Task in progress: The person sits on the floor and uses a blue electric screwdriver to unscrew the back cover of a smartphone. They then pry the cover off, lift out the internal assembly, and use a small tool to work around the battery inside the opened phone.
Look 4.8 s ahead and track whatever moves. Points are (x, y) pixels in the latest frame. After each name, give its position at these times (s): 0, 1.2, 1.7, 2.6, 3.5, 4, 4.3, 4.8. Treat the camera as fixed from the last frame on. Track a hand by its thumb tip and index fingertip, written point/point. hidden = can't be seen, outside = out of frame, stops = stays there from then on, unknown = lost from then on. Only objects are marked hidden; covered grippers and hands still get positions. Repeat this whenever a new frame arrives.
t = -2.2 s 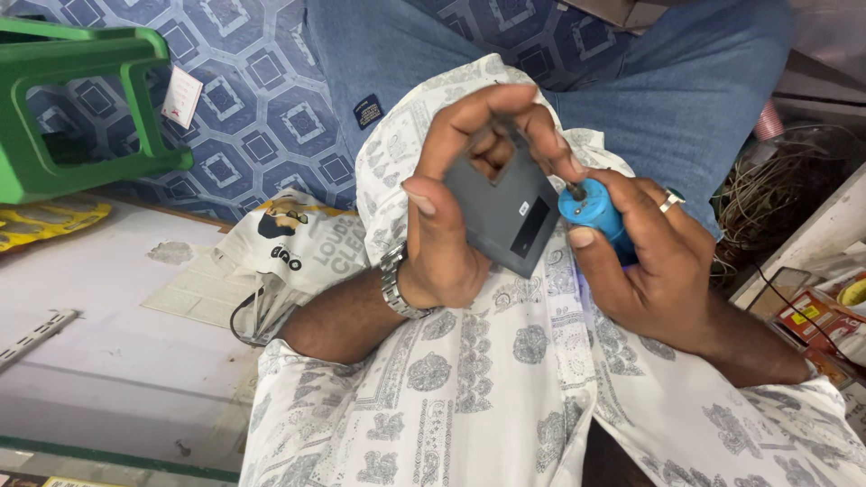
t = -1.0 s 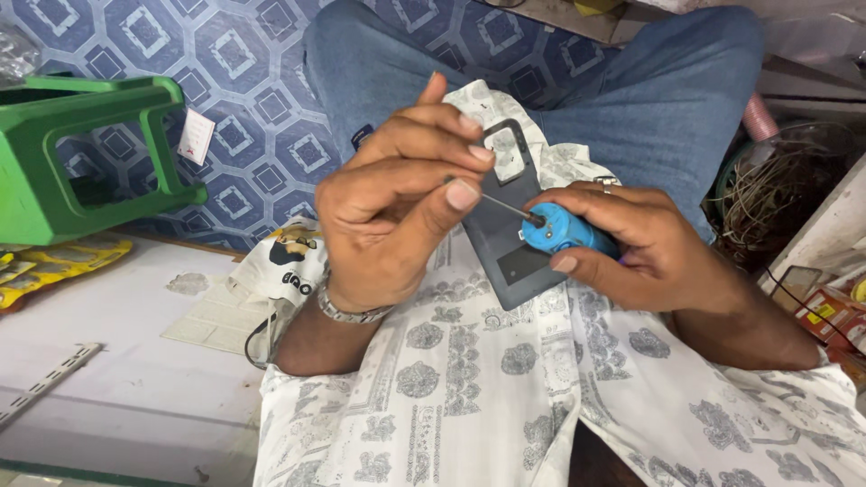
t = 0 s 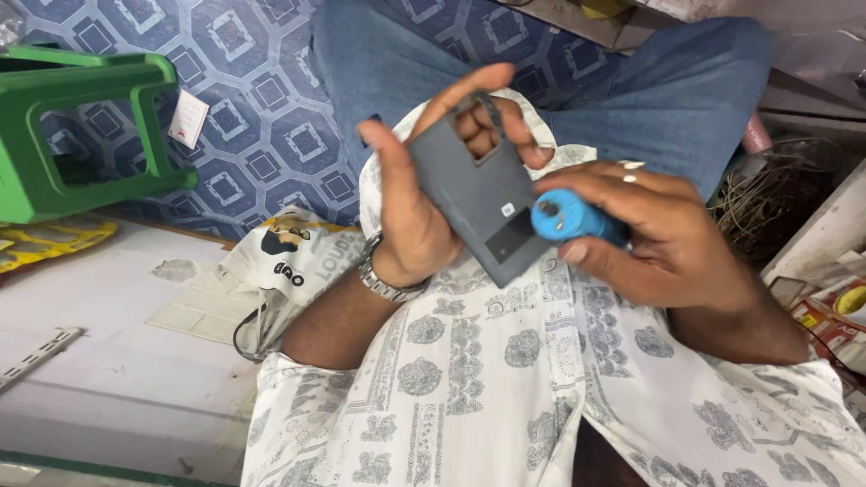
gray phone back cover: (480, 189) (435, 237) (436, 231) (446, 235) (444, 237) (447, 238) (451, 244) (454, 244)
blue electric screwdriver: (571, 218) (546, 242) stops
left hand: (344, 140)/(498, 90) (298, 251)/(455, 143) (311, 253)/(461, 136) (331, 250)/(483, 131) (326, 255)/(477, 137) (329, 249)/(481, 147) (342, 242)/(493, 150) (347, 248)/(490, 150)

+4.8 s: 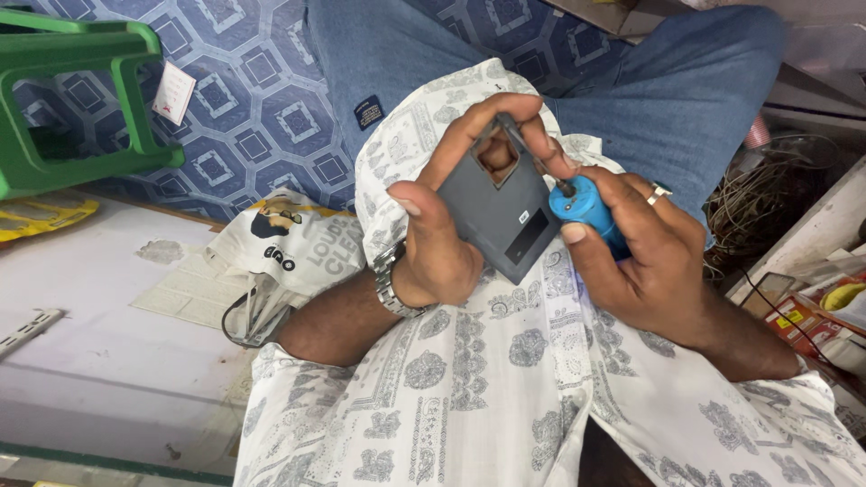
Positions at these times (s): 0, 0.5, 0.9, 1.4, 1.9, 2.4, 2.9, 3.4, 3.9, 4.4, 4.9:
gray phone back cover: (498, 200) (498, 202) (496, 198) (500, 195) (525, 166) (540, 182) (536, 160) (530, 168) (521, 169) (518, 170) (513, 169)
blue electric screwdriver: (583, 206) (583, 208) (585, 208) (587, 206) (611, 221) (591, 199) (588, 195) (583, 208) (583, 214) (584, 214) (573, 210)
left hand: (393, 198)/(533, 106) (394, 207)/(535, 109) (387, 204)/(527, 112) (393, 198)/(533, 106) (433, 97)/(558, 52) (534, 142)/(539, 128) (18, 20)/(58, 10) (473, 149)/(477, 119) (275, 46)/(266, 66) (393, 104)/(390, 109) (415, 105)/(549, 66)
right hand: (572, 223)/(579, 167) (570, 226)/(580, 169) (572, 224)/(580, 169) (576, 223)/(584, 168) (616, 253)/(576, 191) (577, 244)/(558, 197) (567, 237)/(562, 208) (567, 249)/(553, 212) (569, 256)/(558, 216) (569, 260)/(555, 217) (564, 249)/(542, 204)

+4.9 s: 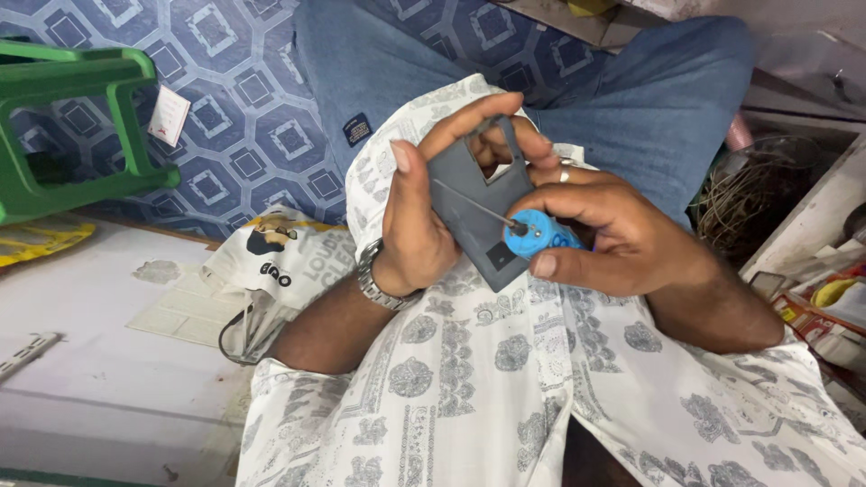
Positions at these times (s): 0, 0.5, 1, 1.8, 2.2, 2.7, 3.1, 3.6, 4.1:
gray phone back cover: (482, 203) (460, 199) (467, 216) stops
blue electric screwdriver: (539, 235) (579, 212) (561, 217) (559, 221) stops
left hand: (388, 156)/(508, 109) (343, 197)/(476, 107) (359, 227)/(487, 116) (367, 238)/(489, 122) (366, 233)/(492, 120) (368, 232)/(490, 119) (369, 236)/(492, 122) (368, 233)/(489, 124) (367, 229)/(492, 127)
right hand: (532, 272)/(512, 230) (572, 233)/(565, 176) (549, 238)/(547, 188) (545, 240)/(543, 188) (549, 239)/(546, 186) (546, 242)/(545, 190) (546, 242)/(545, 190) (546, 243)/(541, 193) (543, 246)/(540, 196)

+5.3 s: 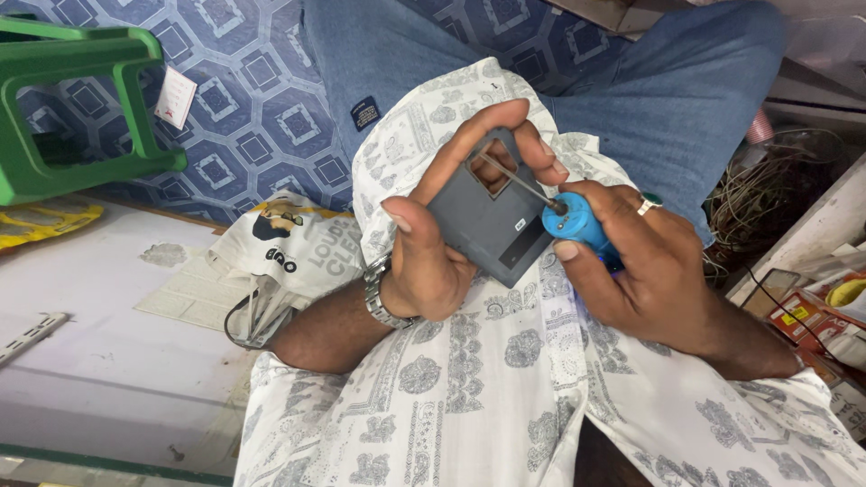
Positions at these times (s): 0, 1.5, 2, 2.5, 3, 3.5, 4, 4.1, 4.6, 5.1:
blue electric screwdriver: (576, 222) (574, 227) (580, 222) (577, 226) (575, 228) (573, 226) (565, 231) (570, 225) (558, 233) (564, 226)
left hand: (385, 213)/(523, 106) (387, 214)/(520, 109) (388, 218)/(523, 106) (393, 225)/(512, 108) (392, 226)/(508, 109) (391, 222)/(508, 104) (382, 223)/(499, 108) stops
right hand: (563, 243)/(563, 188) (560, 245)/(565, 189) (563, 242)/(569, 187) (562, 246)/(570, 193) (560, 247)/(567, 195) (557, 247)/(564, 193) (553, 252)/(562, 192) (554, 247)/(564, 192) (546, 254)/(554, 195) (548, 247)/(558, 191)

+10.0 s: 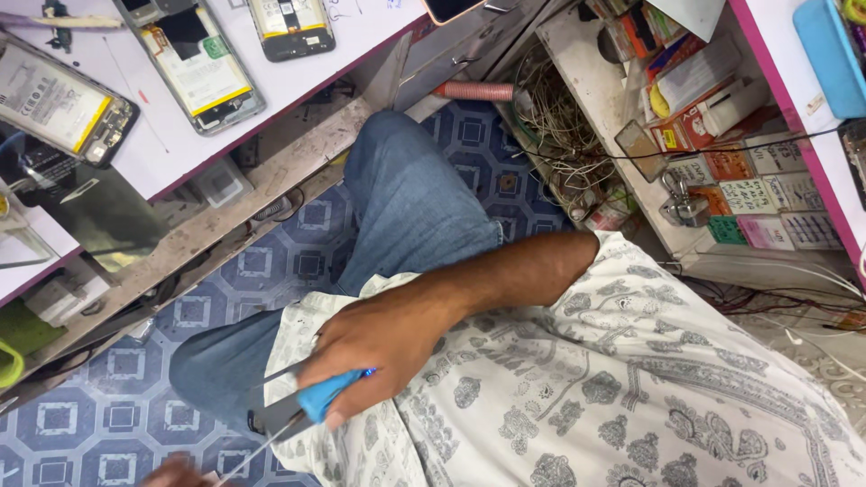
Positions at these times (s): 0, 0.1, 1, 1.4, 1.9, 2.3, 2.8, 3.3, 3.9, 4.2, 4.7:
gray phone back cover: (287, 398) (297, 376) (283, 417) (316, 430) (291, 436) (271, 424) (261, 437) (264, 437) (265, 436) (259, 439) (241, 454)
blue electric screwdriver: (325, 395) (341, 367) (334, 388) (318, 401) (319, 346) (335, 340) (343, 356) (342, 362) (340, 365) (345, 358) (347, 358)
left hand: (156, 474)/(150, 443) (157, 475)/(149, 446) outside/(190, 455) outside/(232, 398) outside/(204, 421) outside/(205, 412) outside/(200, 416) outside/(208, 413) outside/(211, 410) outside/(202, 420) outside/(185, 430)
right hand: (343, 429)/(338, 401) (343, 408)/(335, 391) (350, 423)/(325, 412) (331, 419)/(303, 421) (325, 373)/(284, 345) (342, 357)/(305, 325) (353, 368)/(313, 343) (352, 372)/(314, 345) (351, 376)/(313, 349) (354, 372)/(318, 342) (356, 372)/(321, 341)

